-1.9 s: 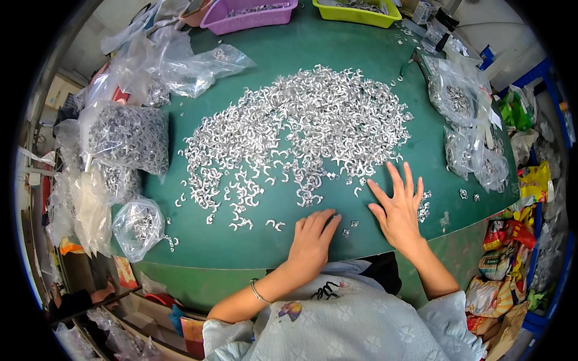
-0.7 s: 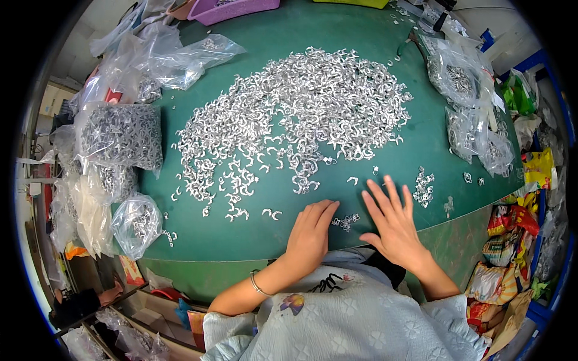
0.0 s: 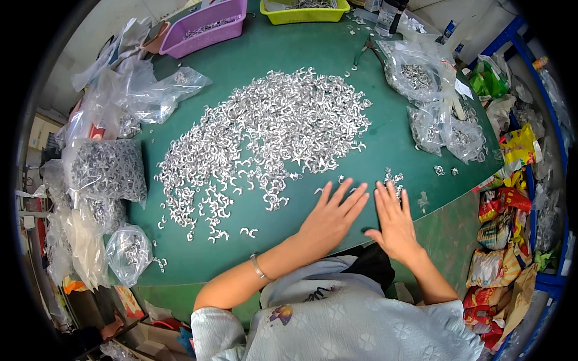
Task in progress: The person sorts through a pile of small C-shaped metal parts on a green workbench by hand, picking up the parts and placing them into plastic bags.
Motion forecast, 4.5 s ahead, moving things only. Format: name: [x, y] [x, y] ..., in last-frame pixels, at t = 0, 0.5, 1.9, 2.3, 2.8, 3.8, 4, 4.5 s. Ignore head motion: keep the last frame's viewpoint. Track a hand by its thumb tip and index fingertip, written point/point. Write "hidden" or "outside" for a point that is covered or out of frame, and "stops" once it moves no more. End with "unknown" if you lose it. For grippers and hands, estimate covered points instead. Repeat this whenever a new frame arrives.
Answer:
left hand: [337, 219]/[362, 194] [297, 213]/[292, 189] [287, 247]/[284, 235] [296, 251]/[297, 240] [274, 243]/[275, 222] [266, 229]/[271, 213] [259, 234]/[262, 218] [292, 242]/[286, 219]
right hand: [363, 234]/[377, 193] [313, 221]/[303, 184] [304, 243]/[285, 217] [315, 243]/[301, 207] [308, 238]/[300, 199] [316, 265]/[296, 243] [351, 239]/[344, 214] [362, 226]/[357, 207]

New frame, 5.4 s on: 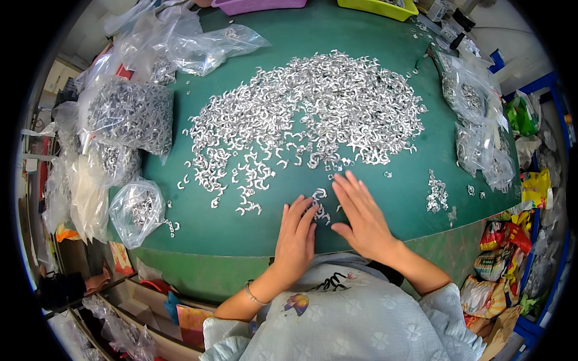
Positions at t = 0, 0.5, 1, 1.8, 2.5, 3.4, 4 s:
handful of C-shaped metal parts: [320, 208] [318, 213] [318, 215] [312, 212] [311, 216] [304, 244] [301, 257]
left hand: [311, 225]/[317, 203] [298, 208]/[310, 171] [303, 213]/[315, 197] [299, 206]/[302, 187] [278, 179]/[278, 172] [302, 232]/[327, 234] [292, 242]/[311, 246]
right hand: [327, 234]/[332, 189] [331, 196]/[326, 165] [338, 191]/[328, 167] [329, 220]/[317, 196] [332, 235]/[323, 199] [324, 277]/[303, 259] [277, 253]/[255, 223]

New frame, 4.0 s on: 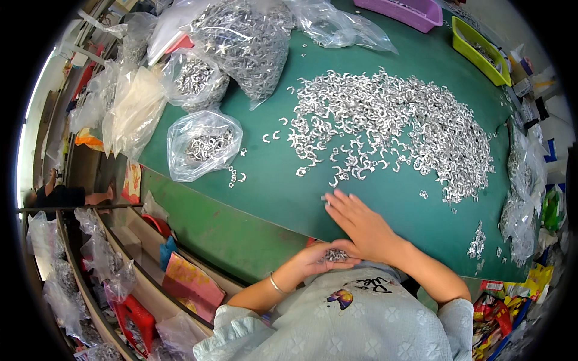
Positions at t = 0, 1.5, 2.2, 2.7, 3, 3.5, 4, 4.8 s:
handful of C-shaped metal parts: [336, 255] [343, 262] stops
left hand: [339, 238]/[353, 248] [349, 250]/[357, 251] [355, 248]/[362, 250] [348, 230]/[368, 245] [347, 228]/[369, 246] [348, 229]/[370, 247] stops
right hand: [335, 244]/[328, 208] [364, 243]/[360, 213] [393, 238]/[403, 203] [356, 238]/[370, 194] [361, 230]/[385, 185] [357, 247]/[376, 197] [369, 248]/[388, 204] [381, 223]/[378, 207]

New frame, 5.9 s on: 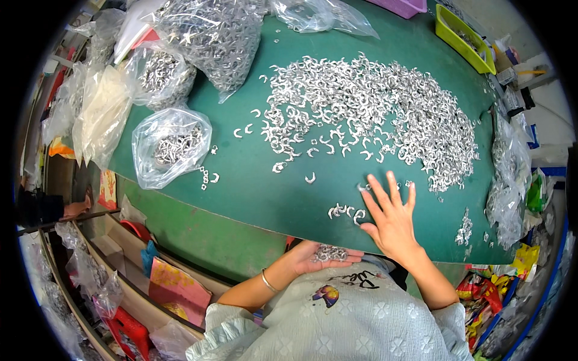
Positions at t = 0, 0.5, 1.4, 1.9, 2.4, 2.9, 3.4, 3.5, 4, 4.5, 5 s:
right hand: [362, 228]/[362, 193] [343, 234]/[349, 185] [314, 229]/[303, 191] [334, 194]/[333, 154] [332, 197]/[341, 153] [322, 215]/[326, 169] [324, 239]/[324, 194] [333, 213]/[343, 169] [330, 199]/[344, 156] [327, 216]/[335, 169] [328, 222]/[332, 172]

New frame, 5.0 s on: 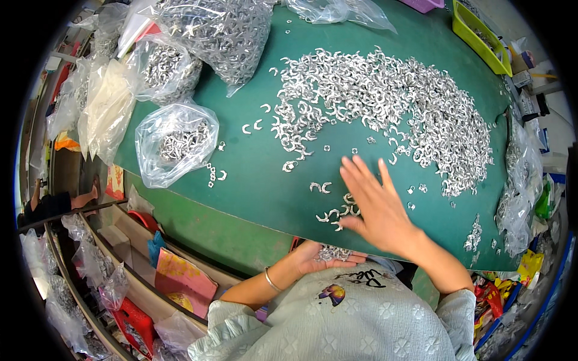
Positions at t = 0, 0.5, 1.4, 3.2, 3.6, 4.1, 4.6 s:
left hand: [337, 221]/[361, 237] [337, 221]/[361, 236] [326, 230]/[345, 237] [133, 48]/[140, 49] [304, 122]/[314, 107] [362, 181]/[371, 171] [363, 178]/[368, 170]
right hand: [338, 223]/[345, 172] [353, 238]/[354, 190] [331, 286]/[315, 262] [356, 238]/[353, 235] [408, 208]/[412, 195] [405, 220]/[404, 197] [400, 234]/[407, 206]

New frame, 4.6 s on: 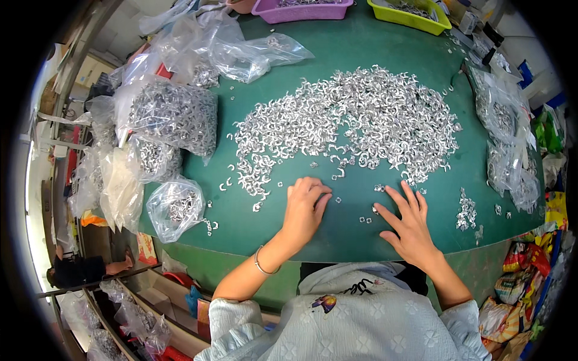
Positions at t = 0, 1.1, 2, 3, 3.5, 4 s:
cluster of small square metal parts: hidden hidden [378, 212] [393, 217] [388, 218] [371, 226]
left hand: [326, 198]/[327, 190] [307, 33]/[304, 30] [360, 232]/[376, 215] [369, 228]/[392, 207] [362, 237]/[383, 220] [335, 223]/[341, 204]
right hand: [380, 237]/[376, 209] [383, 230]/[380, 216] [396, 232]/[408, 202] [400, 222]/[404, 195] [395, 243]/[406, 205] [374, 249]/[380, 206]

